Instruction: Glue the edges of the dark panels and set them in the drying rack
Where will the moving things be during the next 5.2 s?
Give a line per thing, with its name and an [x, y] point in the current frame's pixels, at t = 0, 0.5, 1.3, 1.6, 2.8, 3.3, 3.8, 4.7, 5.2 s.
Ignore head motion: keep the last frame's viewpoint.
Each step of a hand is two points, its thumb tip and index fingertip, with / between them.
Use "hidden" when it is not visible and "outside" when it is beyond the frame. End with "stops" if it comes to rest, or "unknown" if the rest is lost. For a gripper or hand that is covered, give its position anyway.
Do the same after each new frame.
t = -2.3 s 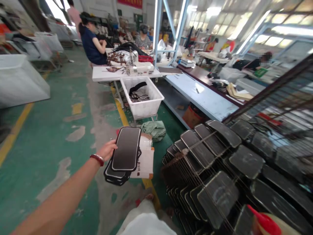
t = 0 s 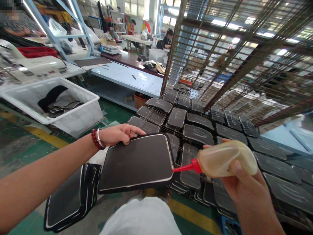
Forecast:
glue bottle with red nozzle: [225, 160] [216, 152] [197, 162] [193, 167] [183, 163] [178, 163] [168, 159] [196, 166] [212, 138]
dark panel with white outline: [137, 163] [143, 160] [142, 156] [142, 152] [145, 135] [143, 125] [143, 132] [142, 147] [131, 169]
left hand: [128, 145]/[146, 136] [130, 147]/[143, 133] [132, 145]/[142, 130] [132, 142]/[140, 129] [133, 139]/[132, 131] [144, 137]/[140, 135] unknown
right hand: [233, 157]/[226, 142] [222, 148]/[221, 145] [202, 160]/[203, 150] [198, 166]/[200, 153] [189, 162]/[193, 154] [185, 159]/[178, 153] [178, 155]/[173, 147] [204, 157]/[191, 146] [219, 137]/[213, 120]

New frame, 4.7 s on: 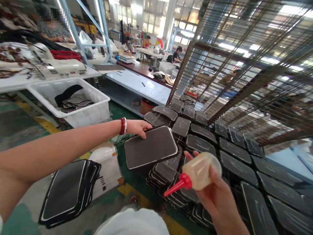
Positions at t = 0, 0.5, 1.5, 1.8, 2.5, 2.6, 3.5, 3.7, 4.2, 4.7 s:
glue bottle with red nozzle: [201, 171] [218, 146] [226, 162] [227, 160] [213, 163] [210, 164] [195, 185] [195, 184] [193, 147] [195, 153]
dark panel with white outline: [150, 148] [141, 165] [146, 156] [147, 157] [149, 158] [149, 158] [149, 151] [148, 148] [152, 161] [152, 159]
left hand: [145, 141]/[154, 136] [138, 146]/[153, 140] [139, 144]/[151, 139] [141, 144]/[152, 140] [145, 143]/[155, 137] [145, 143]/[155, 137] [144, 138]/[150, 134] [143, 136]/[146, 132] [150, 148]/[155, 141] [148, 146]/[152, 139]
right hand: [209, 163]/[197, 153] [225, 143]/[219, 130] [233, 159]/[229, 148] [233, 159]/[233, 150] [219, 162]/[219, 155] [216, 163]/[217, 155] [199, 186]/[207, 169] [198, 184]/[204, 168] [197, 146]/[202, 142] [197, 153]/[204, 143]

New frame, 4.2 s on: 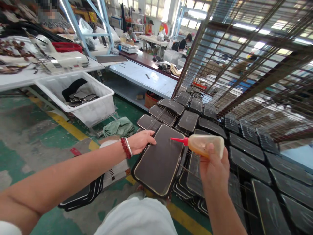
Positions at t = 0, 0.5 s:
glue bottle with red nozzle: [205, 146] [208, 153]
right hand: [210, 145]/[215, 140] [212, 153]/[219, 141]

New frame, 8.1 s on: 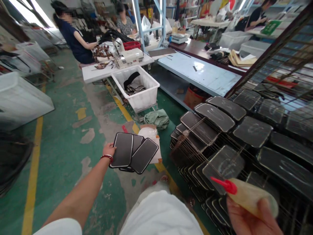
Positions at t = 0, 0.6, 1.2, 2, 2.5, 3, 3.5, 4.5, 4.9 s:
glue bottle with red nozzle: hidden [153, 153] [168, 143] outside outside outside outside outside outside
dark panel with white outline: [145, 155] [143, 155] [128, 159] [193, 172] [196, 174] [197, 174] [199, 166] [207, 172] [206, 171]
dark panel with white outline: [122, 150] [121, 151] [127, 154] [148, 164] stops
left hand: [116, 148]/[115, 144] [114, 149]/[114, 145] [120, 151]/[123, 146] [196, 151]/[205, 151] [202, 149]/[211, 151] [204, 150]/[213, 151] [205, 146]/[214, 147] [209, 152]/[211, 143] [209, 151]/[210, 142]

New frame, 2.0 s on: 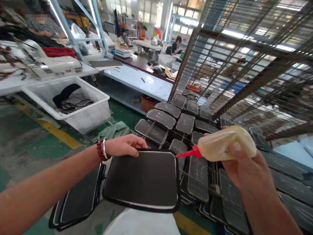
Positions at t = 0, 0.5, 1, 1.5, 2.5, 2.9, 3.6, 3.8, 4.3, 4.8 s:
glue bottle with red nozzle: [225, 145] [226, 145] [229, 152] [242, 173] [237, 174] [227, 182] [211, 193] [211, 195] [229, 182] [218, 186]
dark panel with white outline: [142, 180] [144, 180] [145, 179] [147, 171] [154, 173] [154, 172] [153, 161] [151, 156] [154, 146] [155, 147]
left hand: [137, 160]/[146, 155] [142, 156]/[150, 153] [143, 156]/[151, 153] [144, 151]/[152, 149] [148, 155]/[151, 146] [149, 154]/[150, 146] [144, 147]/[145, 141] [142, 144]/[142, 138] [137, 146]/[141, 138] [138, 149]/[139, 143]
right hand: [231, 142]/[226, 129] [233, 143]/[227, 131] [236, 150]/[231, 136] [251, 171]/[241, 152] [247, 172]/[243, 166] [235, 181]/[232, 170] [218, 195]/[217, 175] [219, 196]/[218, 176] [236, 184]/[240, 172] [224, 188]/[228, 175]

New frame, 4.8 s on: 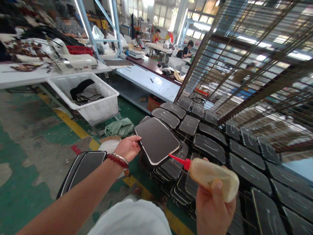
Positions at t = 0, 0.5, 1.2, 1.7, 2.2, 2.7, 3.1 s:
glue bottle with red nozzle: [212, 178] [207, 177] [172, 164] [183, 165] [185, 165] [230, 149] [226, 152]
dark panel with white outline: [156, 140] [155, 140] [154, 131] [159, 143] [155, 150] [146, 153] [145, 153]
left hand: [141, 140]/[143, 134] [140, 140]/[140, 135] [152, 141]/[151, 138] [149, 158]/[151, 154] [149, 143]/[158, 130] [136, 138]/[149, 129] [135, 142]/[149, 132]
right hand: [217, 179]/[223, 170] [212, 178]/[223, 169] [183, 160]/[176, 154] [192, 157]/[181, 151] [193, 156]/[183, 150] [238, 146]/[235, 134] [231, 149]/[233, 142]

